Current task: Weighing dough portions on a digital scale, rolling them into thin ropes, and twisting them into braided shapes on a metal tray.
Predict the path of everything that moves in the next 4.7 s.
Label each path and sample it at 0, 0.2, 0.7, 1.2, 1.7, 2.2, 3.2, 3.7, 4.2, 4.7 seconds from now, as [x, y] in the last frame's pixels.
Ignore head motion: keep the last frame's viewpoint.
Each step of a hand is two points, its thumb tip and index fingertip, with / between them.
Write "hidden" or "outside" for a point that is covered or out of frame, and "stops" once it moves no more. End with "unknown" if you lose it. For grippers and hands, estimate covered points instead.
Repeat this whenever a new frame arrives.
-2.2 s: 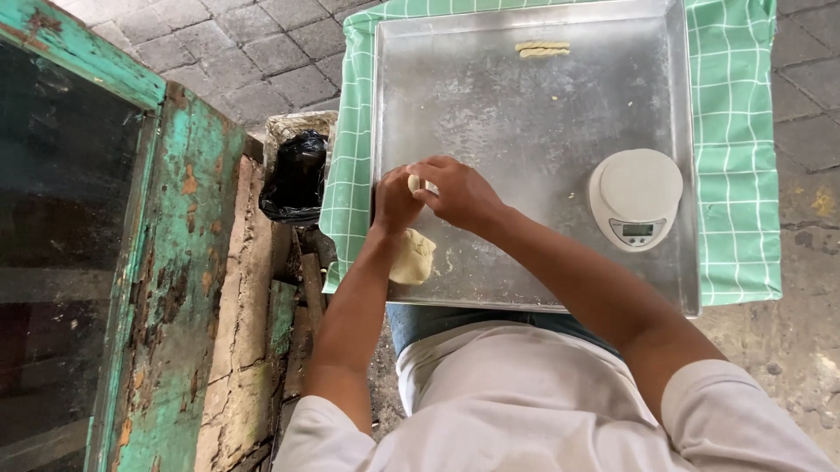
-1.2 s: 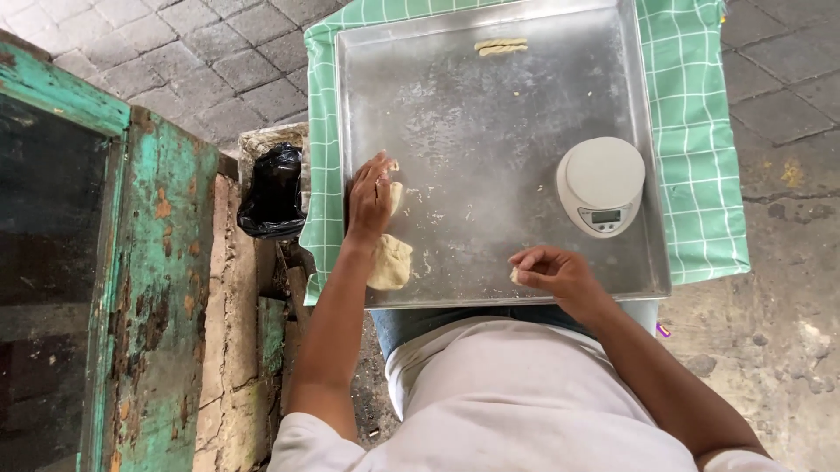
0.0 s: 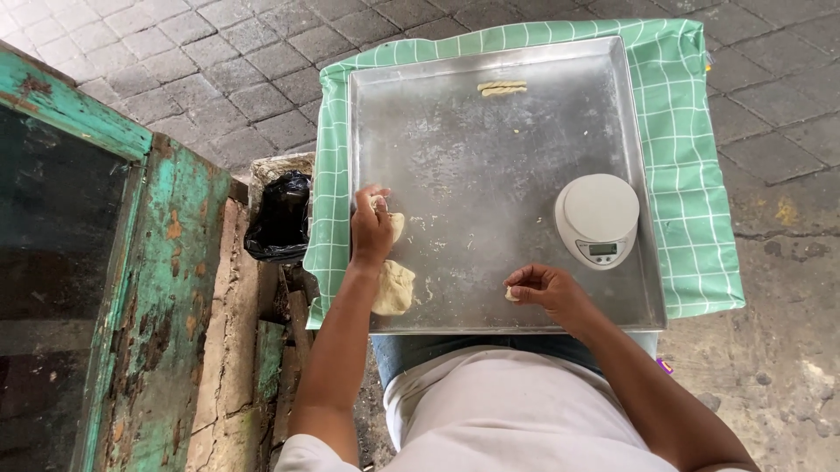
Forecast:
left hand: [378, 198]/[377, 184] [382, 196]/[384, 188] [381, 195]/[391, 189] [377, 207]/[369, 172] [388, 211]/[392, 194] [416, 216]/[382, 190] [318, 192]/[341, 167] [314, 218]/[279, 195] [259, 296]/[258, 302] [268, 332]/[265, 323]

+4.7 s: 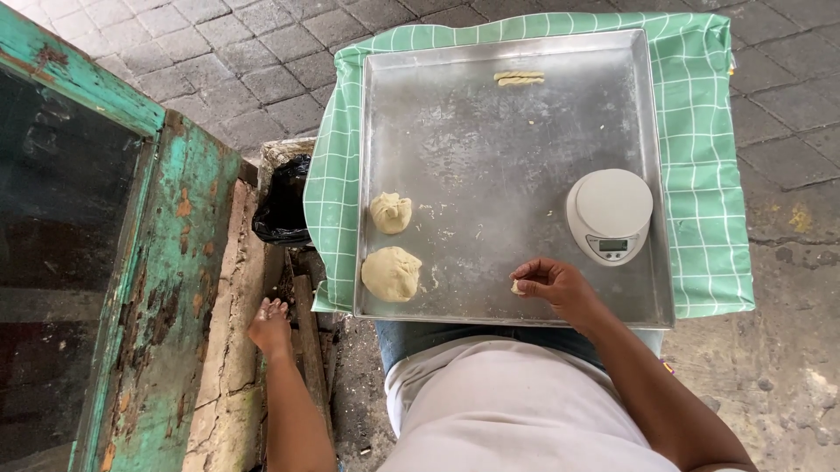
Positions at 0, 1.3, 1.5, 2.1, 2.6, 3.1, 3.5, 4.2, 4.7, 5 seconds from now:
small pinch of dough: [516, 287] [515, 287] [514, 287] [516, 287] [515, 287] [515, 287] [515, 287] [515, 287] [515, 284] [527, 258]
left hand: [274, 313]/[272, 304] [285, 332]/[280, 337] [284, 332]/[287, 332] [298, 340]/[296, 335] [304, 339]/[304, 345] [308, 373]/[306, 344] [321, 347]/[297, 334] [308, 348]/[315, 348] [283, 325]/[294, 330] [252, 291]/[259, 303]
right hand: [518, 283]/[518, 275] [516, 284]/[517, 276] [516, 284]/[516, 275] [516, 284]/[517, 276] [516, 283]/[516, 275] [516, 284]/[516, 275] [517, 284]/[517, 276] [514, 285]/[514, 281] [520, 278]/[517, 271] [540, 254]/[529, 243]

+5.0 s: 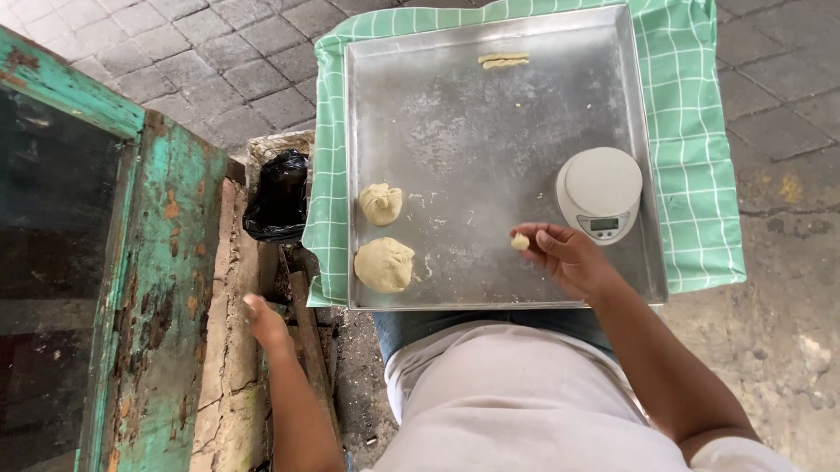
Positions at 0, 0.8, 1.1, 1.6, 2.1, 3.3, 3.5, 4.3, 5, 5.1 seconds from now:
small pinch of dough: [520, 243] [518, 268] [552, 238] [609, 187] [609, 187] [524, 265] [509, 279] [564, 228] [612, 188] [612, 188]
left hand: [245, 289]/[254, 301] [391, 240]/[380, 225] [417, 247]/[413, 233] [418, 248]/[416, 237] [416, 249]/[416, 237] [508, 280]/[508, 262] [510, 287]/[511, 281] [376, 203]/[377, 201] stops
right hand: [533, 238]/[522, 227] [523, 276]/[516, 258] [590, 207]/[592, 197] [647, 185]/[641, 174] [675, 187]/[661, 178] [520, 268]/[517, 261] [513, 280]/[516, 273] [567, 234]/[566, 223] [617, 188]/[618, 182] [633, 183]/[632, 176]

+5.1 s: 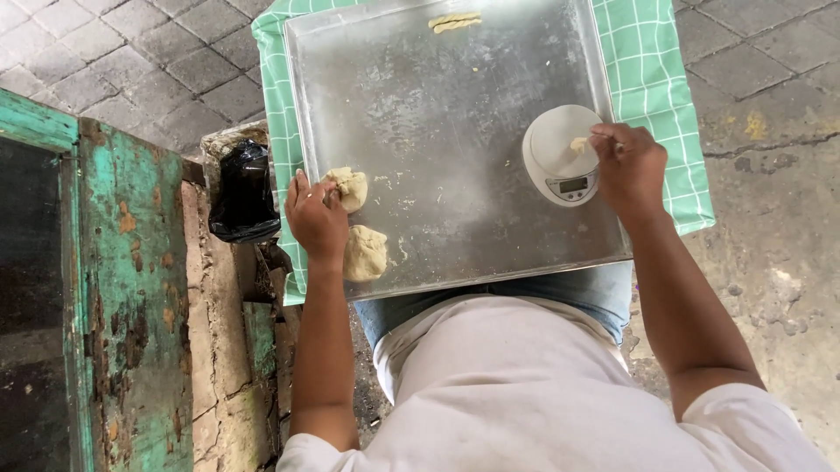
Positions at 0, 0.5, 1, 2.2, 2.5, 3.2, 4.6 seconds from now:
small pinch of dough: [577, 144] [577, 144] [577, 144] [509, 209] [483, 247] stops
left hand: [334, 194]/[333, 187] [347, 199]/[338, 189] [337, 193]/[329, 185] [461, 237]/[454, 214] [491, 255]/[489, 237] [484, 244]/[483, 235] [483, 243]/[481, 236]
right hand: [597, 138]/[595, 130] [652, 139]/[632, 129] [633, 138]/[626, 127] [516, 209]/[517, 204] [484, 243]/[470, 247] [480, 238]/[466, 236] [480, 246]/[479, 245]

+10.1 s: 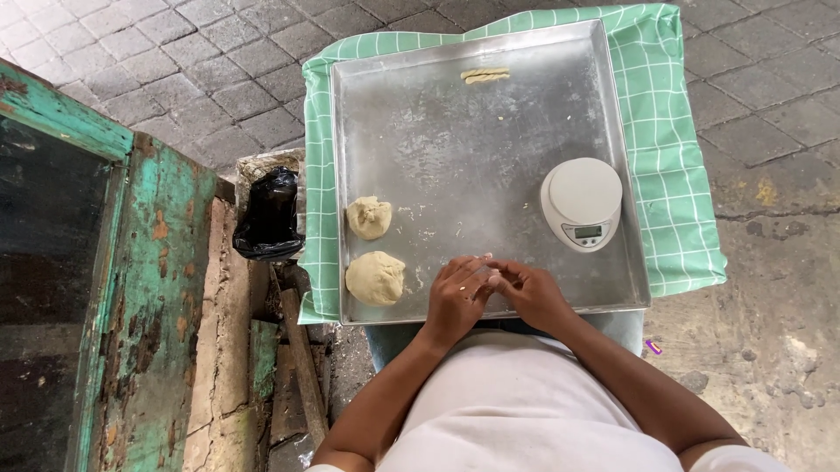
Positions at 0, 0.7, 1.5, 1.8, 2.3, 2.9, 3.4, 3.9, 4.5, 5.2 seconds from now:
left hand: [498, 279]/[500, 271] [496, 280]/[495, 274] [496, 278]/[494, 260] [494, 277]/[493, 256] [469, 275]/[473, 243] [437, 267]/[446, 278] [259, 275]/[273, 265] [249, 281]/[279, 275] [264, 274]/[272, 264] [272, 274]/[266, 257]

